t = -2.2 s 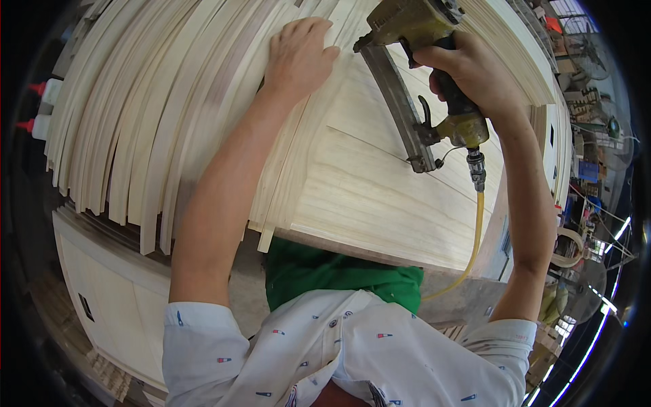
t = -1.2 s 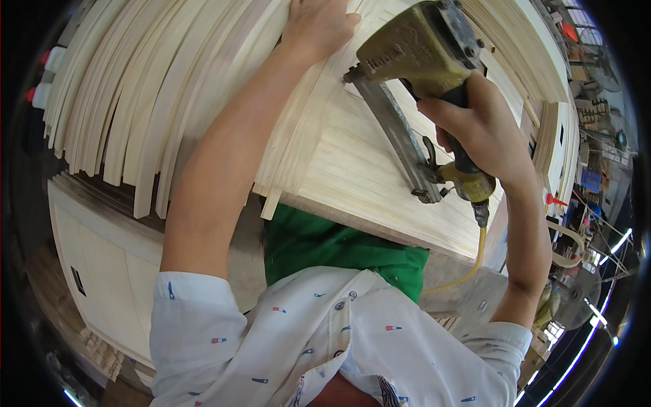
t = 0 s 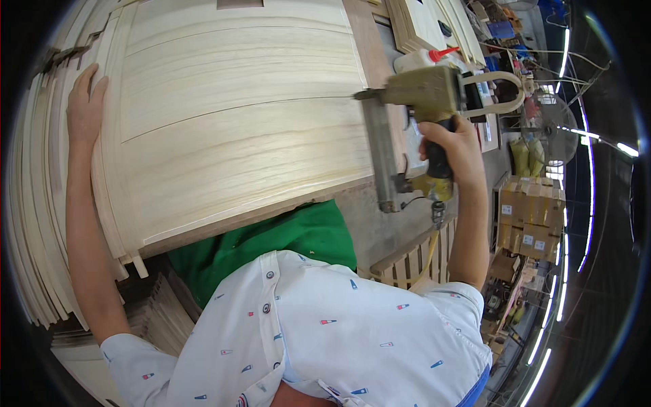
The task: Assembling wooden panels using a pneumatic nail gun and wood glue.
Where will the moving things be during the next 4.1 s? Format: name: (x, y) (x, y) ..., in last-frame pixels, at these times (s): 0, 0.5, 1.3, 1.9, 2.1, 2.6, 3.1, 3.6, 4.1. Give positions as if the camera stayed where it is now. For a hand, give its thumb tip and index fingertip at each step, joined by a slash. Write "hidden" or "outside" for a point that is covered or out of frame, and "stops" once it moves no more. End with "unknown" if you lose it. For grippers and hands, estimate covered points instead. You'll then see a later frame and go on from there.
pale wooden strip: hidden hidden hidden hidden hidden (71, 31) (58, 85) (36, 154) (35, 164)
left hand: (101, 79)/(94, 64) (108, 85)/(100, 75) (88, 106)/(81, 98) (76, 59)/(71, 54) (67, 55)/(64, 58) (52, 87)/(55, 83) (53, 129)/(57, 129) (42, 137)/(29, 133) (39, 168)/(30, 167)
right hand: (422, 125)/(424, 125) (434, 118)/(430, 121) (423, 128)/(432, 119) stops

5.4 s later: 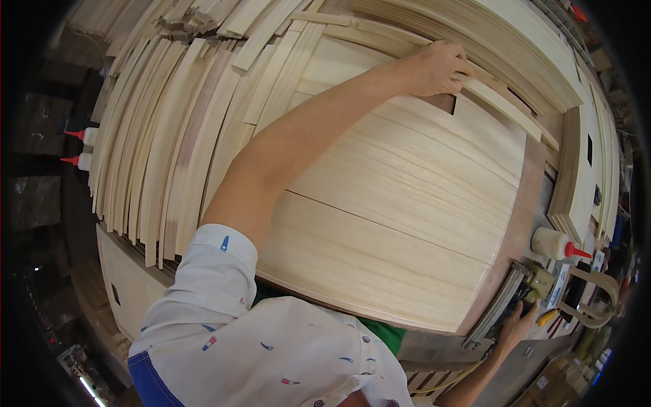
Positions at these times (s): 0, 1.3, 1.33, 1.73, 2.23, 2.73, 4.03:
olive-green pneumatic nail gun: (522, 298) (523, 302) (526, 302) (568, 191) (550, 152) (550, 144) (497, 84)
pale wooden strip: (448, 69) (437, 66) (438, 66) (437, 67) (431, 65) (427, 59) hidden
left hand: (457, 83)/(467, 75) (444, 70)/(449, 64) (445, 70)/(451, 64) (444, 71)/(449, 45) (444, 71)/(446, 46) (323, 54)/(321, 34) unknown
right hand: (521, 304)/(535, 300) (526, 307)/(526, 306) (529, 308)/(527, 309) (574, 186)/(569, 192) (552, 136)/(549, 145) (551, 138)/(551, 146) (487, 63)/(494, 74)

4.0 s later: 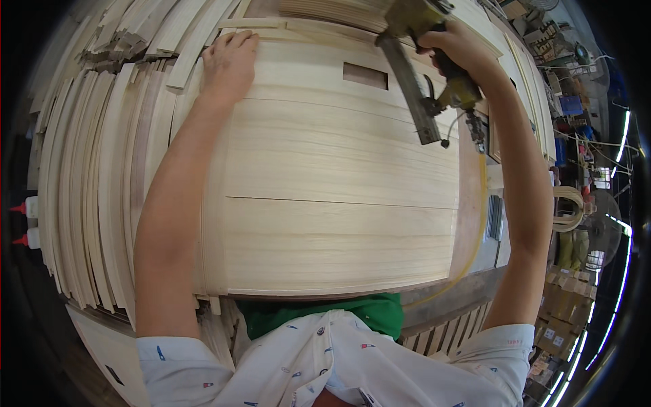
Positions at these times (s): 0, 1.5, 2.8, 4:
olive-green pneumatic nail gun: (427, 56) (481, 91) (513, 274) (484, 298)
pale wooden strip: hidden (117, 206) (353, 238) (349, 252)
right hand: (417, 40)/(423, 48) (489, 81)/(490, 93) (517, 274)/(518, 273) (484, 306)/(488, 298)

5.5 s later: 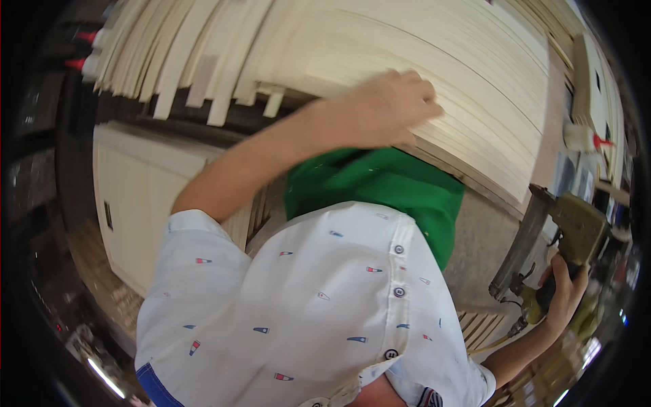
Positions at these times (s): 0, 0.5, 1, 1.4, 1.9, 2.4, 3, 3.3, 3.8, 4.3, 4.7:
olive-green pneumatic nail gun: (557, 244) (486, 142) (384, 93) (419, 112) (529, 192) (572, 207) (554, 191) (552, 194) (567, 188) stops
pale wooden strip: (419, 132) (398, 118) (399, 108) (403, 117) (403, 118) (419, 140) stops
pale wooden strip: hidden hidden hidden hidden hidden hidden outside outside outside (560, 117) (555, 127)
left hand: (410, 136)/(438, 113) (286, 94)/(296, 76) (295, 91)/(305, 75) (295, 90)/(304, 73) (280, 90)/(296, 70) (267, 95)/(280, 77) outside outside (390, 12)/outside (465, 205)/(490, 171) (478, 185)/(492, 151)
right hand: (557, 254)/(560, 250) (495, 164)/(506, 158) (396, 116)/(408, 101) (432, 142)/(439, 112) (524, 212)/(532, 218) (577, 209)/(575, 213) (564, 194)/(557, 198) (558, 202)/(557, 203) (516, 67)/(513, 48) (541, 141)/(531, 124) (548, 161)/(532, 139)

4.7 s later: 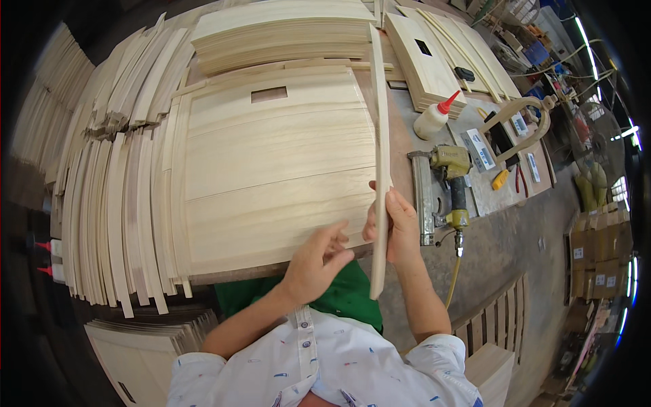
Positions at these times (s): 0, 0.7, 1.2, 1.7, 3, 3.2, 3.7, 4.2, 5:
pale wooden strip: (382, 158) (367, 165) (381, 155) (386, 149) (393, 170) (383, 159) (393, 144) (386, 142) (382, 161)
left hand: (348, 256)/(343, 224) (366, 162)/(364, 160) (381, 150)/(376, 151) (387, 151)/(381, 152) (364, 143)/(392, 145) (362, 150)/(387, 148) (376, 145)/(394, 137) (372, 137)/(387, 131) (379, 124)/(386, 118)
right hand: (392, 191)/(371, 185) (398, 205)/(369, 218) (384, 226)/(400, 201) (388, 225)/(408, 199) (440, 213)/(431, 203) (411, 229)/(419, 205) (408, 214)/(423, 197) (398, 200)/(412, 184) (386, 196)/(402, 189)

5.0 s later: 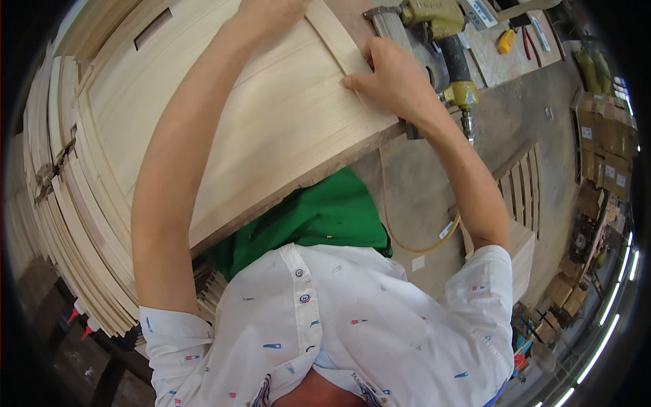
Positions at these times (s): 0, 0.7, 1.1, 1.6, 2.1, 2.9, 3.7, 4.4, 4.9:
olive-green pneumatic nail gun: (432, 46) (432, 42) outside outside outside (461, 98) (457, 108) (452, 139) (453, 139)
pale wooden strip: (331, 33) (332, 27) (325, 14) (321, 8) (326, 16) (341, 46) (344, 50) (347, 52) (322, 22)
left hand: outside outside outside outside outside (371, 122)/(380, 97) (369, 125)/(372, 105) (376, 128)/(375, 105) (376, 132)/(374, 110)
right hand: (349, 77)/(372, 62) (438, 43)/(441, 43) outside outside outside (464, 104)/(468, 105) (463, 107)/(467, 104) (455, 157)/(471, 151) (457, 156)/(468, 156)

